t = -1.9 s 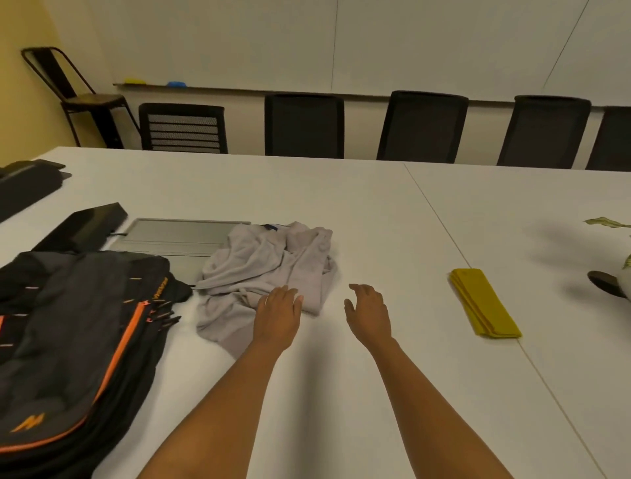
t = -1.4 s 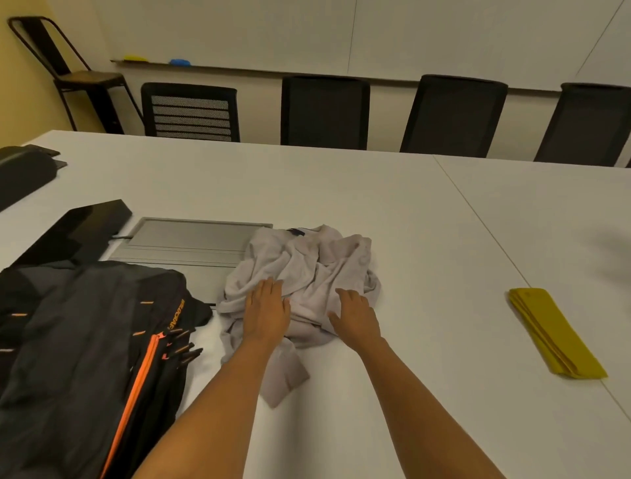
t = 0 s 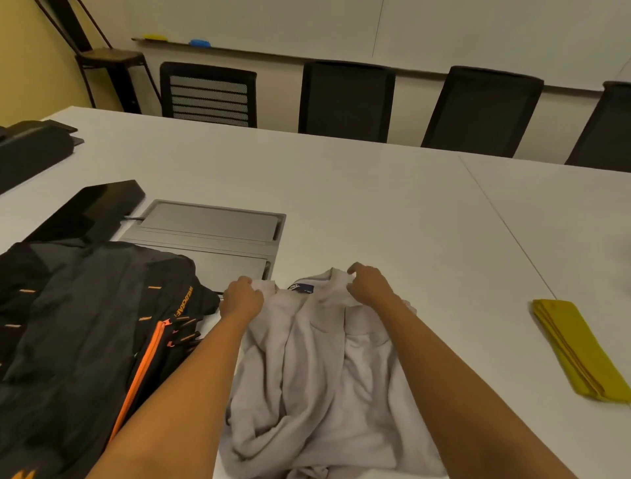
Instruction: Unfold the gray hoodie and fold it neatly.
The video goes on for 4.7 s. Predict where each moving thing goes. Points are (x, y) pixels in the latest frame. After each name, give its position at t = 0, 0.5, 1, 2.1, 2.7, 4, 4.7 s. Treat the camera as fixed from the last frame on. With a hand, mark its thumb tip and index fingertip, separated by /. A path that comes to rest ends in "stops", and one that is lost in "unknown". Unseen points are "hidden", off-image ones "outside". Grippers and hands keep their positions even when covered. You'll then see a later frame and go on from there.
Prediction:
gray hoodie: (320, 375) (317, 370) (317, 320) (412, 338) (490, 461) (451, 407) (448, 412)
left hand: (256, 290)/(249, 281) (267, 284)/(255, 287) (287, 197)/(274, 205) (484, 54)/(456, 80) (495, 57)/(461, 79) (512, 210)/(507, 201) (507, 197)/(508, 185)
right hand: (351, 284)/(350, 271) (347, 282)/(348, 273) (397, 200)/(393, 194) (481, 301)/(478, 229) outside (500, 235)/(499, 219) (492, 241)/(499, 203)

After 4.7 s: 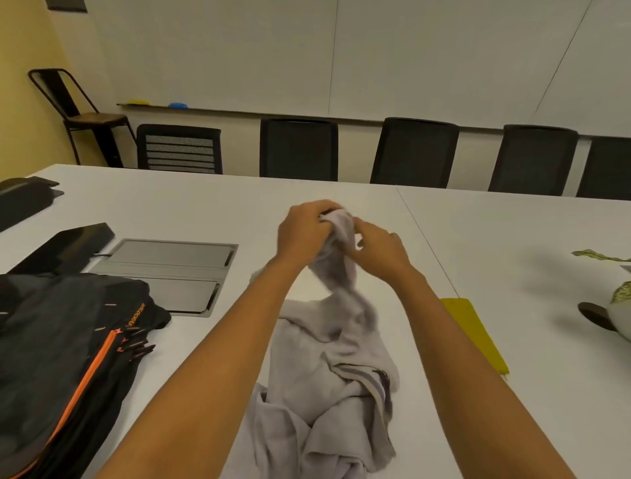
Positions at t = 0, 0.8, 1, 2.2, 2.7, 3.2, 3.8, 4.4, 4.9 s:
gray hoodie: (320, 370) (319, 368) (321, 367) (332, 322) (309, 350) (310, 359) (313, 378) (311, 385) (324, 393)
left hand: (332, 212)/(338, 204) (273, 309)/(276, 297) (292, 302)/(294, 300) (244, 225)/(239, 235) (240, 265)/(230, 247) (250, 376)/(237, 352) (194, 430)/(169, 410) (204, 440)/(169, 426) outside/(192, 444)
right hand: (336, 242)/(346, 217) (375, 282)/(370, 282) (362, 300)/(360, 297) (450, 243)/(466, 245) (392, 268)/(389, 253) (344, 382)/(354, 365) (490, 394)/(500, 379) outside/(311, 445) outside

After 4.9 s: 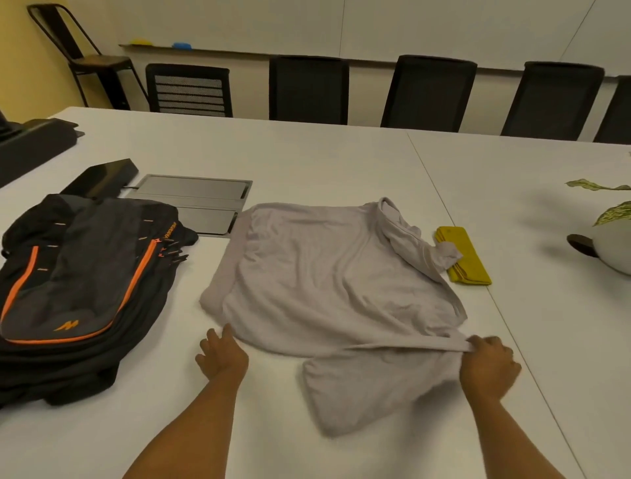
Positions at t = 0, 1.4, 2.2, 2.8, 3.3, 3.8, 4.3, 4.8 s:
gray hoodie: (330, 291) (345, 313) (319, 306) (311, 286) (307, 283) (298, 293) (312, 304) (320, 306)
left hand: (237, 349)/(226, 321) (254, 362)/(245, 354) (236, 296)/(235, 287) (249, 250)/(241, 237) (233, 236)/(226, 225) (224, 303)/(216, 294) (227, 328)/(216, 319) (372, 364)/(358, 355)
right hand: (476, 364)/(470, 356) (568, 392)/(571, 360) (331, 290)/(338, 273) (313, 261)/(324, 252) (308, 258)/(321, 247) (300, 299)/(310, 283) (356, 314)/(361, 310) (425, 346)/(435, 344)

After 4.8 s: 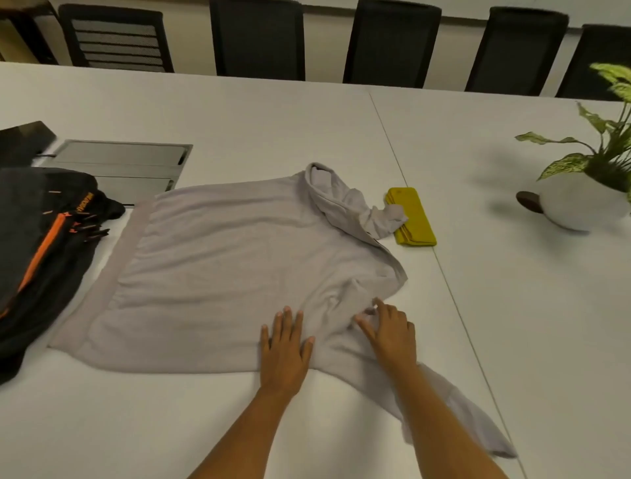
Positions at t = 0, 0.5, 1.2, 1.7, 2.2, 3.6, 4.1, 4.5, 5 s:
gray hoodie: (251, 277) (269, 278) (269, 281) (262, 278) (265, 260) (284, 253) (281, 255) (282, 257) (272, 272)
left hand: (305, 332)/(296, 324) (321, 334)/(314, 338) (327, 323)/(315, 317) (296, 250)/(284, 251) (291, 213)/(280, 206) (272, 204)/(263, 189) (288, 226)/(277, 228) (290, 233)/(275, 227) (288, 270)/(277, 266)
right hand: (356, 311)/(373, 307) (386, 364)/(398, 356) (435, 287)/(437, 285) (377, 209)/(380, 213) (361, 205)/(366, 202) (378, 155)/(371, 141) (369, 207)/(365, 204) (365, 215)/(373, 202) (357, 255)/(363, 244)

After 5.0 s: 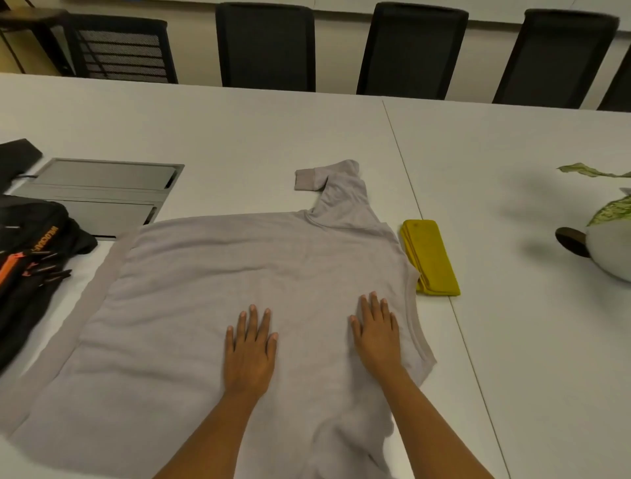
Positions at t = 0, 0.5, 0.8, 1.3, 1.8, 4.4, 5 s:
gray hoodie: (251, 331) (244, 353) (247, 372) (229, 397) (228, 419) (231, 328) (238, 296)
left hand: (270, 329)/(261, 318) (266, 450)/(257, 417) outside/(262, 457) outside outside/(357, 454) (76, 360)/(76, 369) (96, 280)/(95, 285)
right hand: (355, 317)/(365, 294) (374, 398)/(377, 369) (385, 469)/(398, 424) outside (412, 425)/(413, 385) (408, 234)/(414, 223) (371, 228)/(392, 215)

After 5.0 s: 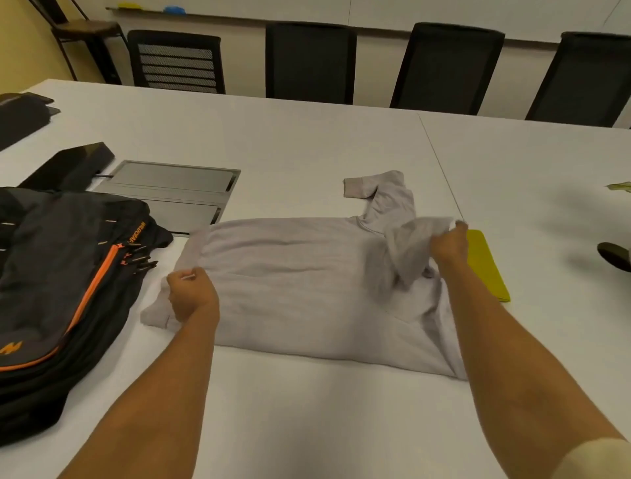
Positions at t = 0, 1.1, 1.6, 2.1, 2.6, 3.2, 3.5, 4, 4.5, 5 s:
gray hoodie: (315, 291) (313, 292) (313, 291) (323, 294) (328, 294) (335, 297) (333, 298) (335, 297) (330, 295) (330, 294)
left hand: (193, 271)/(189, 275) (140, 329)/(130, 336) (260, 330)/(252, 309) (390, 387)/(385, 369) (410, 374)/(411, 344) (418, 381)/(420, 372) (422, 385)/(426, 377) (398, 335)/(387, 327) (371, 333)/(357, 326) (403, 288)/(381, 268)
right hand: (438, 235)/(455, 224) (363, 326)/(375, 306) (440, 354)/(460, 338) (455, 378)/(467, 356) (491, 364)/(481, 348) (471, 380)/(467, 346) (502, 359)/(484, 348) (443, 313)/(452, 302) (485, 289)/(483, 286) (423, 238)/(429, 248)

